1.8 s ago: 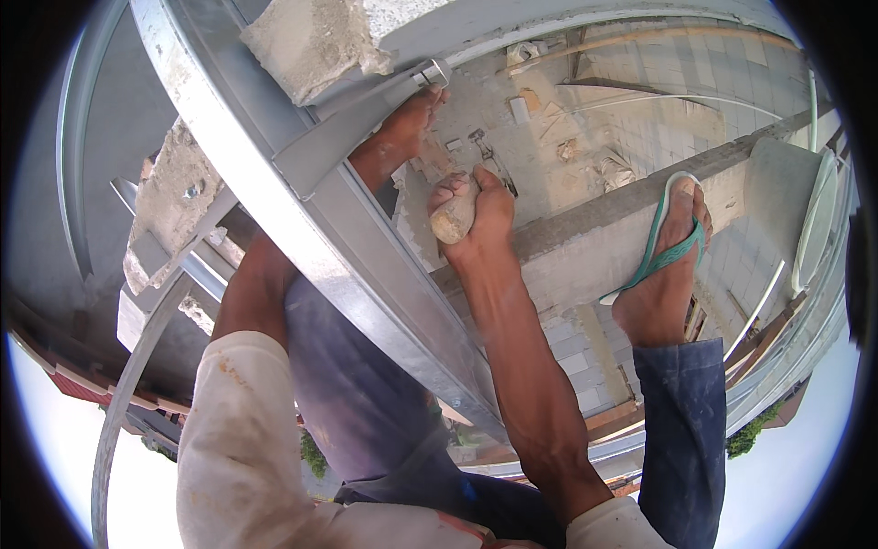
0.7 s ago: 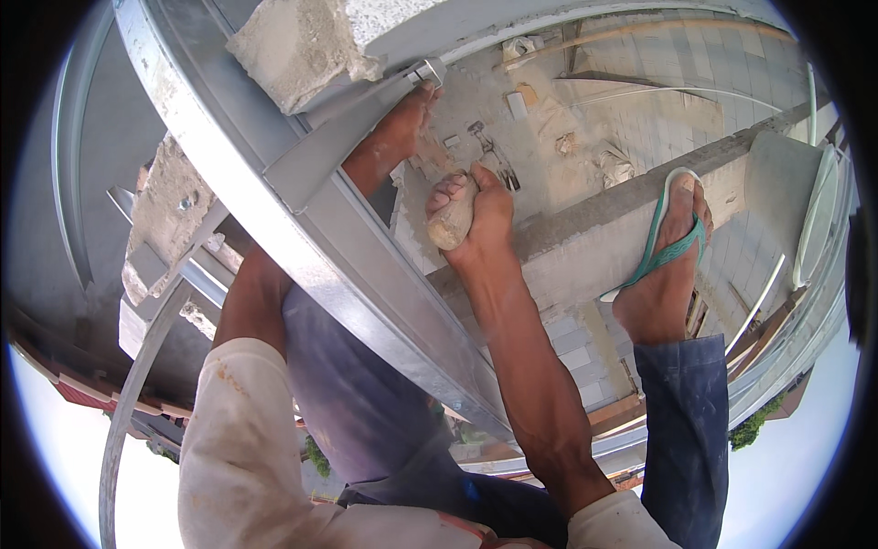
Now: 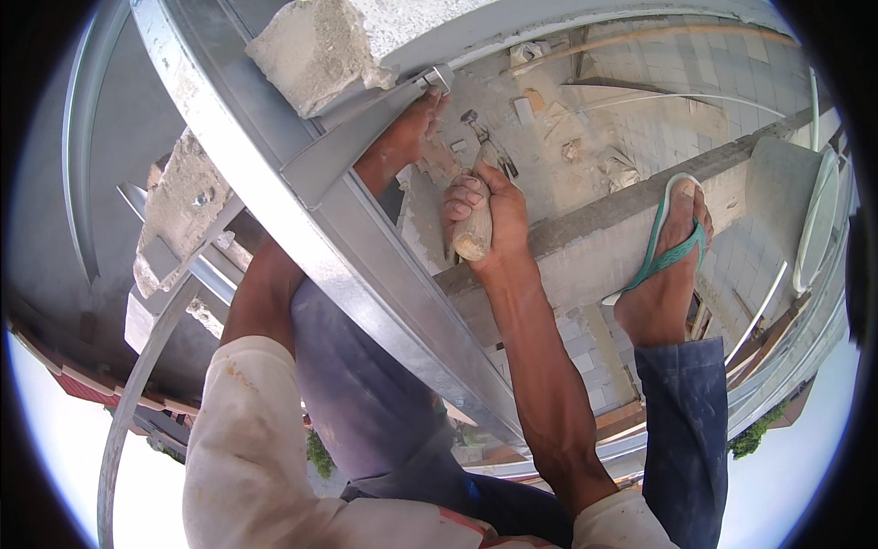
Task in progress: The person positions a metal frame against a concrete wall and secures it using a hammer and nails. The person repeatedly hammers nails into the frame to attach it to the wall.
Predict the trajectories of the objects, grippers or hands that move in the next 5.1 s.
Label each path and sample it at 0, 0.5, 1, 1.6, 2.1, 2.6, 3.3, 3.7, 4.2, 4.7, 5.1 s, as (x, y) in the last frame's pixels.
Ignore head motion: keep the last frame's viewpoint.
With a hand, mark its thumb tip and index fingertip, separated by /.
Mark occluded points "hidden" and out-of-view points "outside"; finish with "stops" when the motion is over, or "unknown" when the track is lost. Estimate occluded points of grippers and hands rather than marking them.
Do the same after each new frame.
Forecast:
claw hammer with wooden handle: (483, 165) (496, 180) (485, 202) (462, 168) (452, 140) (454, 151) (448, 140) (452, 141) (457, 149) (472, 175) (480, 173)
left hand: (437, 93)/(441, 91) (342, 180)/(347, 163) (349, 148)/(261, 162) (347, 130)/(264, 150) (351, 133)/(264, 152) (349, 133)/(270, 150) (353, 131)/(273, 150) (355, 130)/(270, 148) (351, 130)/(268, 147) (355, 130)/(275, 147) (360, 126)/(267, 141)
right hand: (482, 162)/(475, 174) (491, 181)/(489, 198) (477, 182)/(478, 201) (460, 150)/(447, 158) (465, 138)/(457, 135) (458, 136)/(451, 141) (470, 142)/(460, 142) (466, 137)/(458, 140) (458, 148)/(459, 156) (473, 162)/(469, 165) (475, 152)/(475, 166)

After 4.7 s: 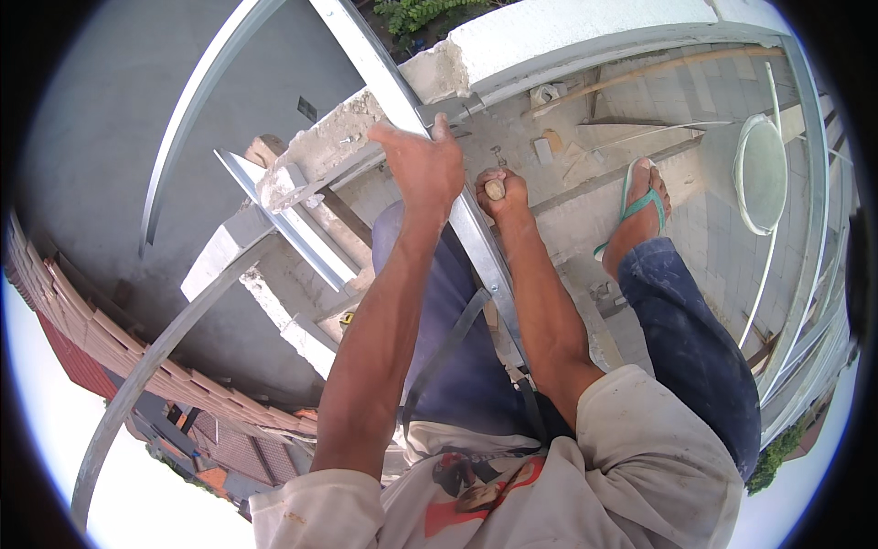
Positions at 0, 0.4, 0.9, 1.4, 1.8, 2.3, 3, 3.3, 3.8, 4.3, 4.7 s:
claw hammer with wooden handle: (497, 173) (502, 170) (570, 149) (562, 149) (536, 149) (529, 154) (545, 172) (543, 176) (551, 187) (549, 189) (537, 175)
right hand: (497, 165)/(495, 165) (498, 157)/(498, 163) (611, 166)/(616, 142) (591, 159)/(602, 136) (561, 146)/(558, 126) (553, 150)/(546, 130) (557, 152)/(552, 142) (558, 165)/(557, 149) (564, 173)/(557, 157) (568, 176)/(562, 163) (554, 166)/(552, 152)

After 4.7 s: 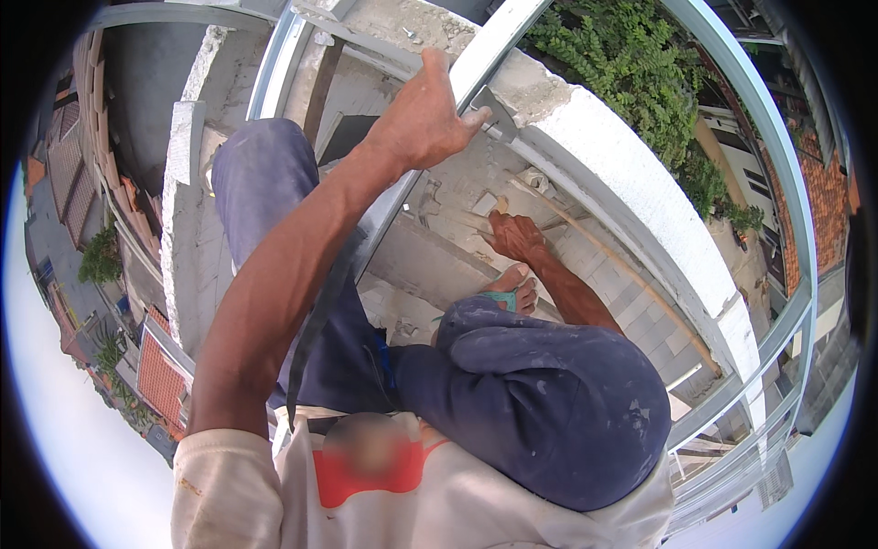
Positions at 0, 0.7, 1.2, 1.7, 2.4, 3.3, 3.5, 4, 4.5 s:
claw hammer with wooden handle: (469, 220) (482, 204) (505, 175) (503, 177) (465, 210) (493, 185) (468, 229) (475, 218) (485, 193)
right hand: (487, 230)/(498, 221) (500, 224)/(511, 212) (502, 210)/(518, 203) (510, 195)/(527, 194) (484, 225)/(500, 214) (503, 209)/(522, 204) (495, 226)/(511, 210) (497, 216)/(513, 204) (497, 211)/(517, 201)

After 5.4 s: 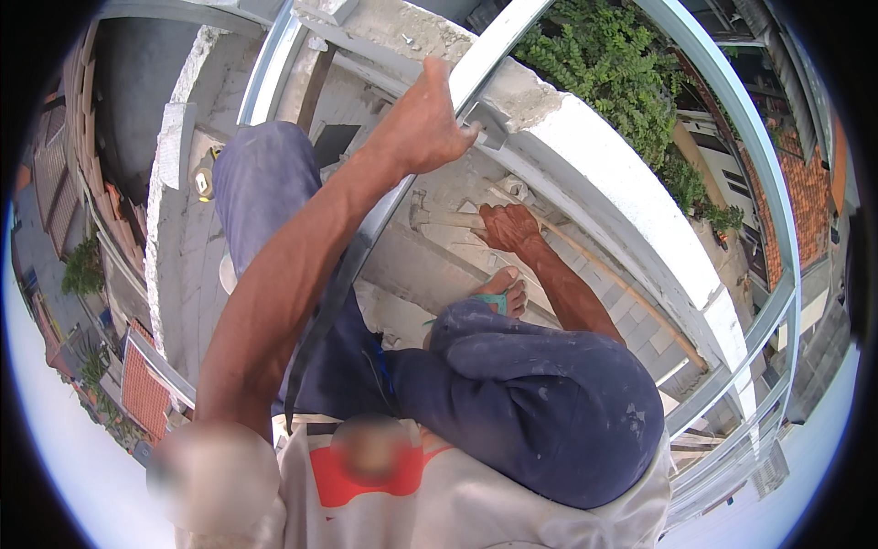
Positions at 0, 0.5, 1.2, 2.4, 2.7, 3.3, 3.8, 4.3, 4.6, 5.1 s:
claw hammer with wooden handle: (458, 220) (478, 179) (517, 231) (511, 212) (511, 208) (530, 224) (549, 248) (531, 246) (526, 248) (509, 271)
left hand: (476, 122)/(441, 76) (475, 125)/(442, 78) (484, 123)/(438, 89) (471, 112)/(433, 83) (469, 112)/(434, 86) (467, 110)/(431, 80) (469, 128)/(441, 91) (465, 126)/(434, 97) (467, 127)/(438, 95) (472, 130)/(441, 96)
right hand: (477, 232)/(493, 215) (489, 205)/(507, 198) (509, 266)/(518, 272) (500, 216)/(484, 226) (499, 210)/(483, 219) (516, 229)/(505, 239) (520, 284)/(519, 276) (507, 288)/(505, 278) (499, 292)/(500, 284) (493, 298)/(502, 286)

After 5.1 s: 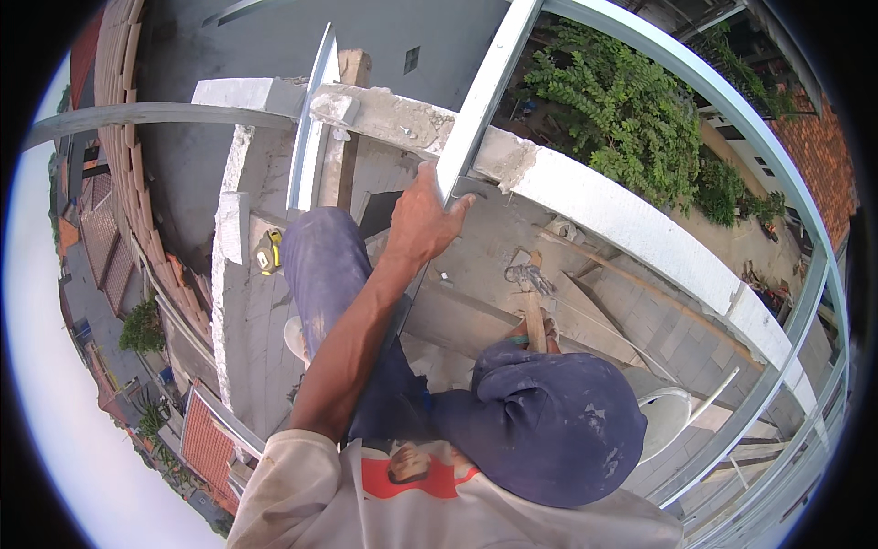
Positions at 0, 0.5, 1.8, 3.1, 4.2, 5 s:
claw hammer with wooden handle: (534, 313) (529, 303) (573, 303) (634, 219) stops
left hand: (469, 197)/(439, 173) (464, 177)/(446, 173) (457, 174)/(444, 169) (438, 167)/(417, 152) (444, 163)/(416, 156) (439, 162)/(411, 157)
right hand: (523, 339)/(532, 327) (529, 326)/(534, 315) (534, 340)/(547, 324) (720, 342)/(738, 331) (617, 404)/(620, 409) (628, 420)/(625, 418)

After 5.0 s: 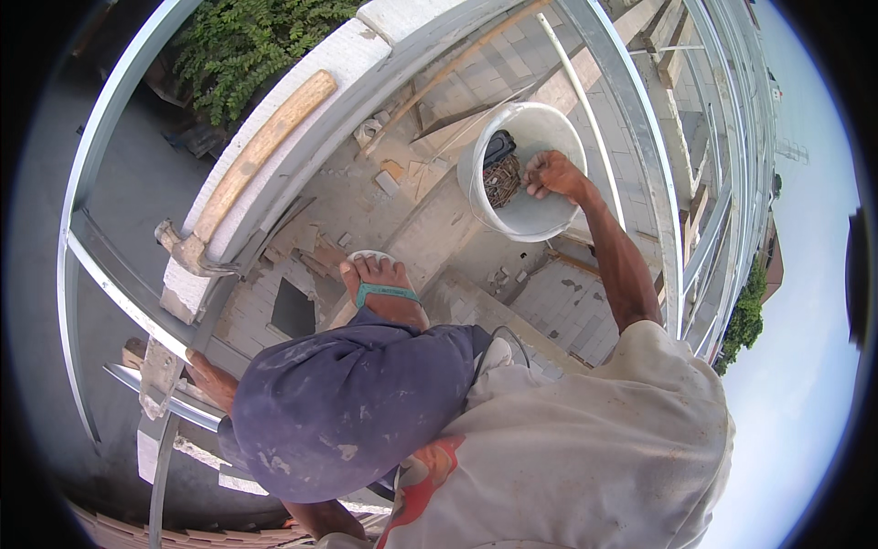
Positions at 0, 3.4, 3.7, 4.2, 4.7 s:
small metal nail: hidden hidden hidden (531, 169) (443, 138)
right hand: (532, 175)/(529, 177) (503, 183)/(504, 169) (504, 180)/(507, 170) (525, 170)/(528, 165) (468, 129)/(474, 133)

